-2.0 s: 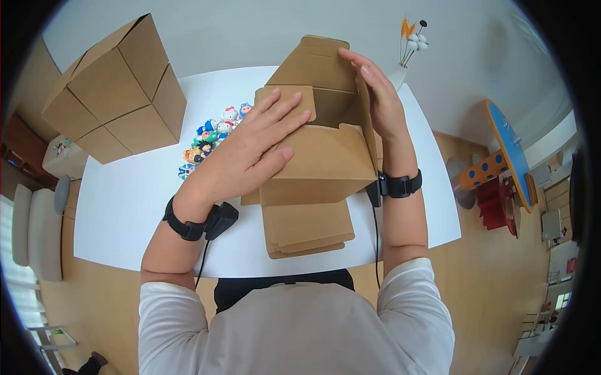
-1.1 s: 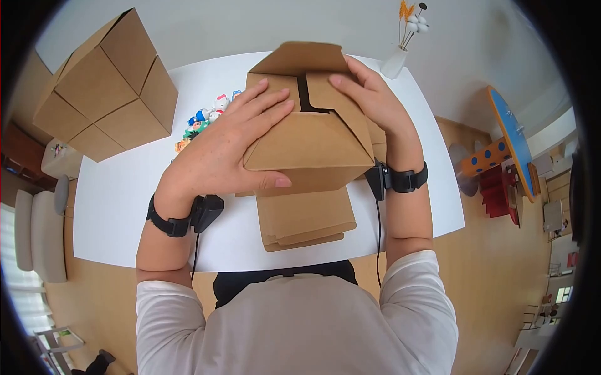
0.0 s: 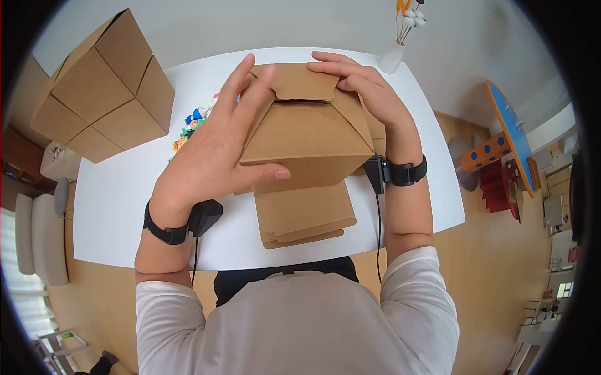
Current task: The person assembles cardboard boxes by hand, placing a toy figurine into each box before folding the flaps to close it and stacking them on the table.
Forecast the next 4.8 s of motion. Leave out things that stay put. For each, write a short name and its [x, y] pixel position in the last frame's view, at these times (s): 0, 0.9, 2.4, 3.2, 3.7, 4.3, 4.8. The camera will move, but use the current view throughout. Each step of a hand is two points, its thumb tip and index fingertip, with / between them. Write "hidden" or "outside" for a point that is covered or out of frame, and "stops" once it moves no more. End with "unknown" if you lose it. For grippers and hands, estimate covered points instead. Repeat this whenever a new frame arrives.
brown cardboard box: [306, 127] [307, 140] [299, 128] [325, 104] [309, 94] [316, 106] [307, 105]
left hand: [287, 172]/[275, 72] [284, 182]/[279, 96] [268, 190]/[247, 106] [235, 117]/[227, 44] [248, 127]/[234, 54] [257, 107]/[242, 60] [259, 121]/[237, 48]
right hand: [340, 80]/[314, 71] [310, 120]/[271, 72] [342, 68]/[318, 82] [400, 65]/[390, 19] [344, 94]/[376, 33] [360, 76]/[369, 46] [360, 7]/[355, 7]

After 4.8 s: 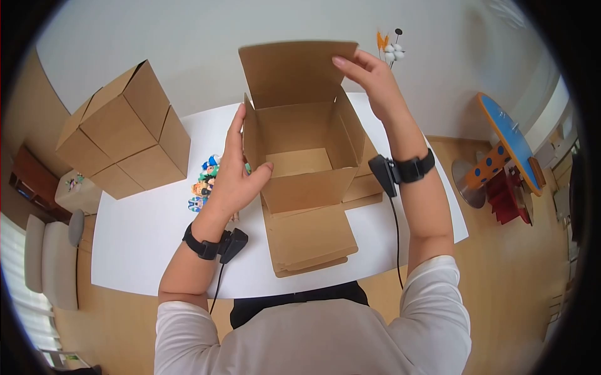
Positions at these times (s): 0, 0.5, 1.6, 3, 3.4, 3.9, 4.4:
brown cardboard box: [302, 150] [302, 154] [305, 154] [296, 156] [301, 159] [300, 165] [300, 165]
teal toy figurine: hidden hidden [248, 168] [304, 171] stops
left hand: [265, 166]/[244, 107] [267, 164]/[244, 105] [241, 173]/[234, 164] [249, 123]/[260, 108] [264, 135]/[255, 109] [258, 134]/[250, 110] [258, 133]/[256, 114]
right hand: [335, 61]/[333, 60] [336, 90]/[332, 87] [332, 99]/[324, 94] [325, 100]/[315, 93] [334, 100]/[318, 93] [323, 113]/[319, 94] [319, 117]/[315, 104]

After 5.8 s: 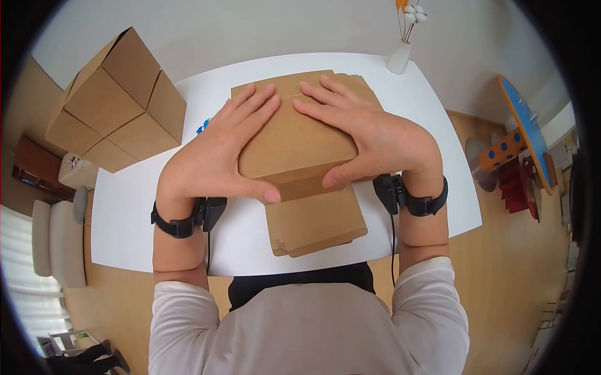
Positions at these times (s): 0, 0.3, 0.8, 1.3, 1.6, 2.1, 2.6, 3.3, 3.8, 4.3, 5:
brown cardboard box: [297, 145] [298, 143] [298, 143] [295, 144] [294, 144] [293, 144] [294, 143] [235, 129] [121, 217] [111, 208] [103, 186]
left hand: [278, 199]/[275, 98] [274, 195]/[287, 108] [275, 187]/[302, 122] [263, 206]/[291, 148] [256, 211]/[286, 153] [263, 196]/[288, 150] [266, 195]/[294, 153] [163, 226]/[135, 151] [85, 247]/[83, 229] [116, 218]/[88, 211] [108, 196]/[82, 186]
right hand: [333, 181]/[301, 104] [332, 170]/[298, 105] [331, 164]/[303, 110] [328, 167]/[302, 115] [327, 175]/[300, 111] [327, 177]/[294, 100] [324, 176]/[298, 103] [300, 181]/[299, 106] [114, 253]/[114, 204] [228, 301]/[200, 277] [277, 258]/[247, 233]

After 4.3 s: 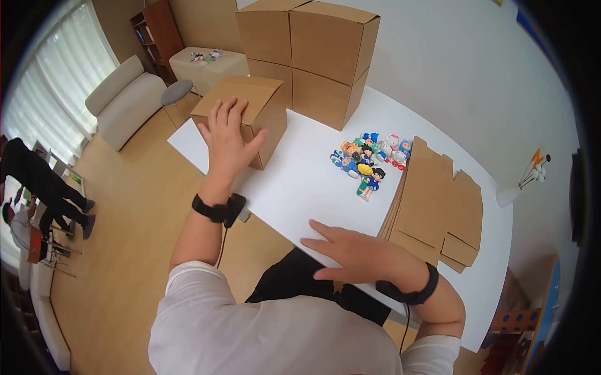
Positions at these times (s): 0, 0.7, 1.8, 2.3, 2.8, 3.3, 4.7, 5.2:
brown cardboard box: [244, 120] [248, 97] stops
brown cardboard box: [435, 204] [435, 204] [445, 209] [450, 197] [497, 177] [462, 159] [500, 172] [495, 205]
left hand: [262, 134]/[244, 103] [262, 110]/[247, 80] [433, 193]/[423, 164] [434, 191]/[430, 162] [488, 145]/[450, 85] [422, 101]/[433, 104] [459, 173]/[467, 169] [460, 224]/[457, 204]
right hand: [319, 276]/[307, 240] [389, 269]/[384, 238] [474, 228]/[483, 221] [474, 235]/[487, 217] [516, 196]/[521, 175] [490, 183]/[491, 164] [561, 241]/[570, 209] [524, 213]/[538, 185]

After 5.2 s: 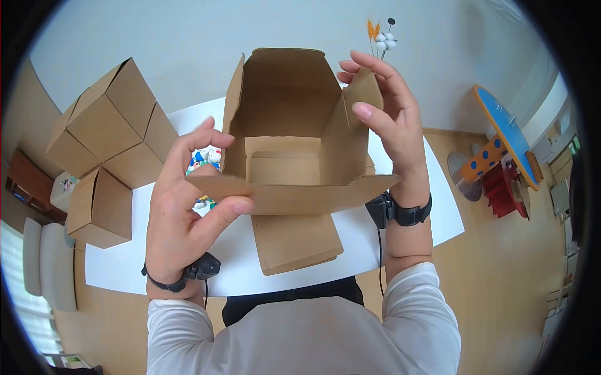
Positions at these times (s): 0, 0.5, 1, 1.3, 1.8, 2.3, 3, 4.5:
brown cardboard box: [295, 141] [287, 160] [281, 160] [281, 162] [298, 162] [297, 166] [288, 172] [288, 192]
left hand: [253, 208]/[233, 193] [245, 177]/[246, 143] [236, 166]/[233, 145] [231, 174]/[229, 152] [260, 196]/[269, 173] [282, 227]/[296, 173] [265, 223]/[277, 171] [239, 228]/[257, 206]
right hand: [353, 107]/[354, 57] [344, 121]/[331, 80] [347, 110]/[332, 79] [353, 105]/[334, 85] [338, 90]/[313, 84] [311, 116]/[304, 75] [311, 147]/[293, 108] [287, 172]/[258, 131]

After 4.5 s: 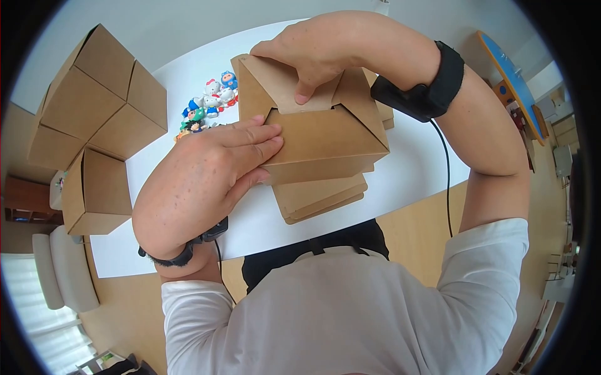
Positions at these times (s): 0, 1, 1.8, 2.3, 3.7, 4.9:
brown cardboard box: [312, 120] [314, 118] [311, 73] [301, 70] [288, 88] [279, 96]
black-haired figurine in blue jacket: [221, 145] [221, 145] [221, 145] [221, 145] [217, 141] [309, 112]
left hand: [258, 171]/[277, 140] [265, 196]/[232, 86] [243, 181]/[193, 75] [227, 93]/[222, 38] [219, 127]/[215, 113] [196, 43]/[186, 3]
right hand: [305, 99]/[262, 57] [289, 55]/[283, 40] outside [362, 28]/[343, 12] [328, 14]/outside [324, 22]/outside

